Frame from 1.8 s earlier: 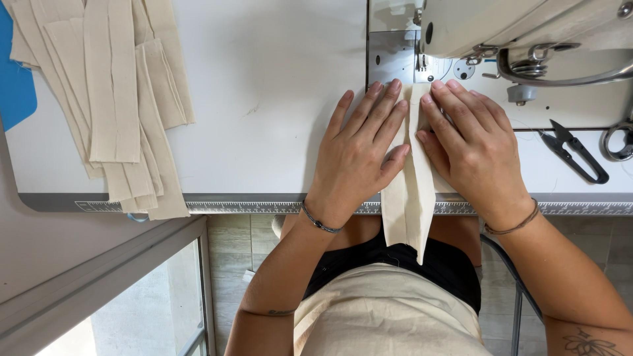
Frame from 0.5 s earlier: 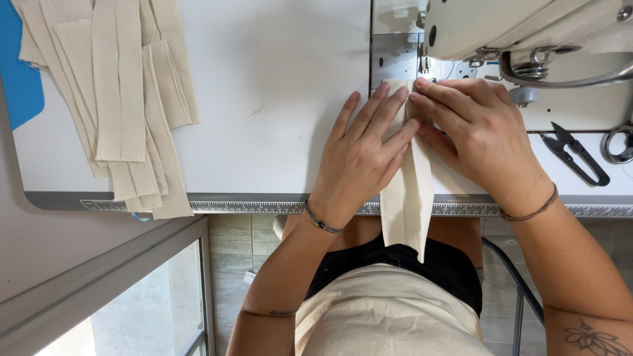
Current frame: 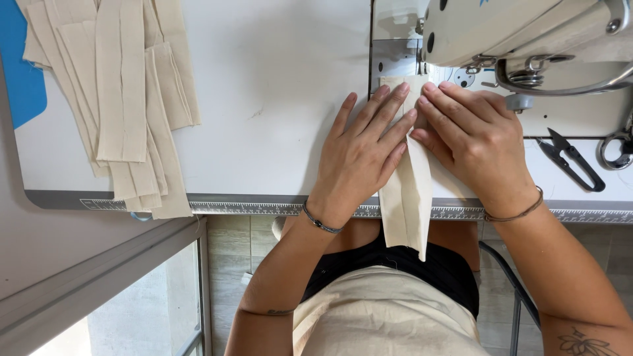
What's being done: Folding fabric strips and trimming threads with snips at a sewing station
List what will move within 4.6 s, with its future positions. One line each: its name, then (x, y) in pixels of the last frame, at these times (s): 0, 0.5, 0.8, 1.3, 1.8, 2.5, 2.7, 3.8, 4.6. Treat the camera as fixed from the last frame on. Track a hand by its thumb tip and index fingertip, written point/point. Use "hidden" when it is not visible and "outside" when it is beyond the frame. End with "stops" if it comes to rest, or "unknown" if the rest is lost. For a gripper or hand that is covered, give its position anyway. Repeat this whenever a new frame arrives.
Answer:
cream folded fabric strip: (408, 165) (406, 160) (406, 157) (405, 159) (403, 169) (404, 157) (404, 155) stops
left hand: (405, 138)/(415, 110) (402, 135)/(413, 106) (400, 131)/(412, 103) (400, 132)/(414, 106) (398, 140)/(409, 126) (399, 128)/(410, 109) (398, 127)/(409, 108) (393, 189)/(395, 162) (403, 205)/(402, 167)
right hand: (412, 123)/(419, 100) (412, 119)/(419, 94) (414, 112)/(418, 90) (419, 121)/(422, 100) (433, 143)/(423, 121) (422, 117)/(424, 89) (422, 116)/(424, 86) (404, 212)/(408, 173) (406, 197)/(414, 176)

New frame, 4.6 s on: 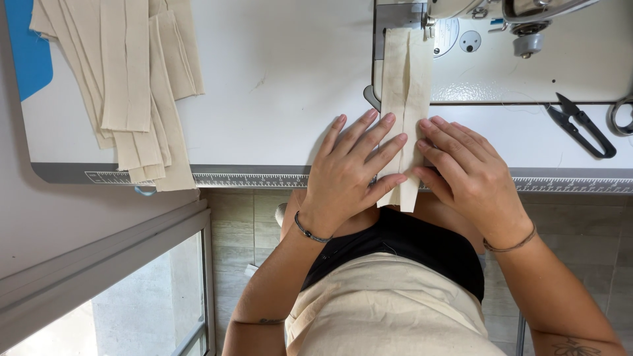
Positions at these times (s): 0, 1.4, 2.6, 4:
left hand: (408, 172)/(407, 134) (405, 170)/(404, 150) (419, 94)/(433, 38) (431, 106)/(428, 66)
right hand: (411, 165)/(419, 143) (397, 190)/(418, 145) (401, 186)/(417, 135) (405, 187)/(410, 148)

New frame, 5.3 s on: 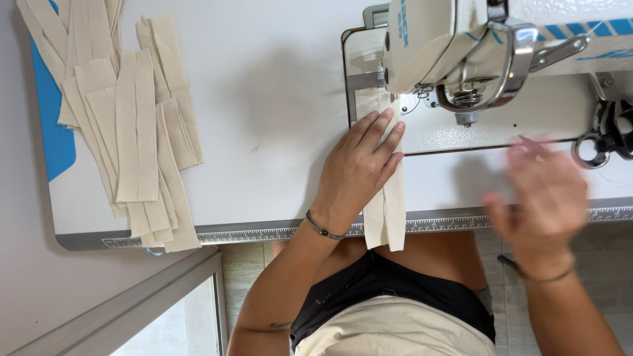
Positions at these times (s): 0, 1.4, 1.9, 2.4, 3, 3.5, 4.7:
cream folded fabric strip: (383, 168) (384, 170) (384, 157) stops
left hand: (398, 149)/(401, 124) (403, 153)/(406, 125) (393, 155)/(397, 130) (389, 235)/(388, 211) (395, 227)/(393, 209) (397, 233)/(394, 226) (389, 233)/(391, 223)

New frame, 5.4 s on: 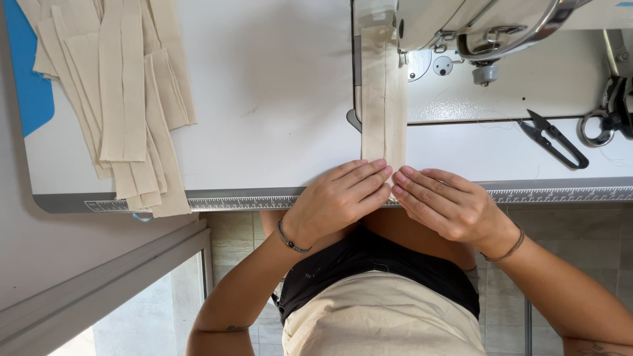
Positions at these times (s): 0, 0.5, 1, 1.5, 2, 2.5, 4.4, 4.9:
cream folded fabric strip: (384, 115) (385, 98) (385, 84) (387, 68) (381, 57) (376, 33) outside outside
left hand: (388, 196)/(388, 187) (386, 176)/(389, 172) (385, 159)/(387, 157) (385, 141)/(387, 139) (383, 122)/(388, 119) (381, 106)/(389, 100) (384, 87)/(386, 65) (387, 86)/(389, 65)
right hand: (402, 195)/(397, 194) (402, 183)/(398, 179) (404, 165)/(398, 163) (408, 147)/(402, 144) (411, 132)/(404, 126) (412, 123)/(401, 110) unknown

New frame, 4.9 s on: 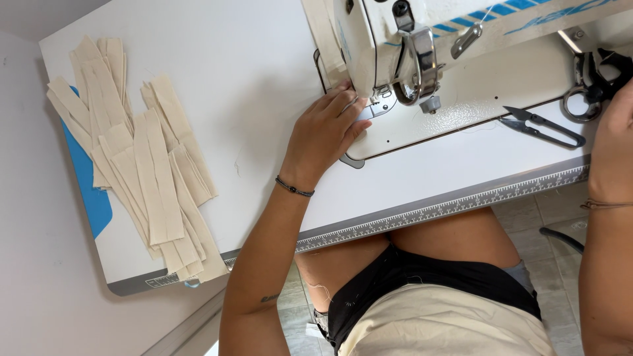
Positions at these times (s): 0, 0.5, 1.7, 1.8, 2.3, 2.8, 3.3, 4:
cream folded fabric strip: (328, 47) (330, 44) (283, 76) (276, 97) (280, 114) (281, 111) (279, 111) (343, 179)
black thread snips: (542, 128) (542, 128) (404, 163) (395, 157) (368, 137) (367, 135) (368, 137) (442, 130)
left hand: (367, 118)/(363, 101) (363, 115)/(362, 101) (350, 106)/(345, 100) (343, 113)/(340, 113) (342, 127)/(341, 128) (341, 128)/(341, 128) (340, 128)/(339, 130) (395, 250)/(396, 236)

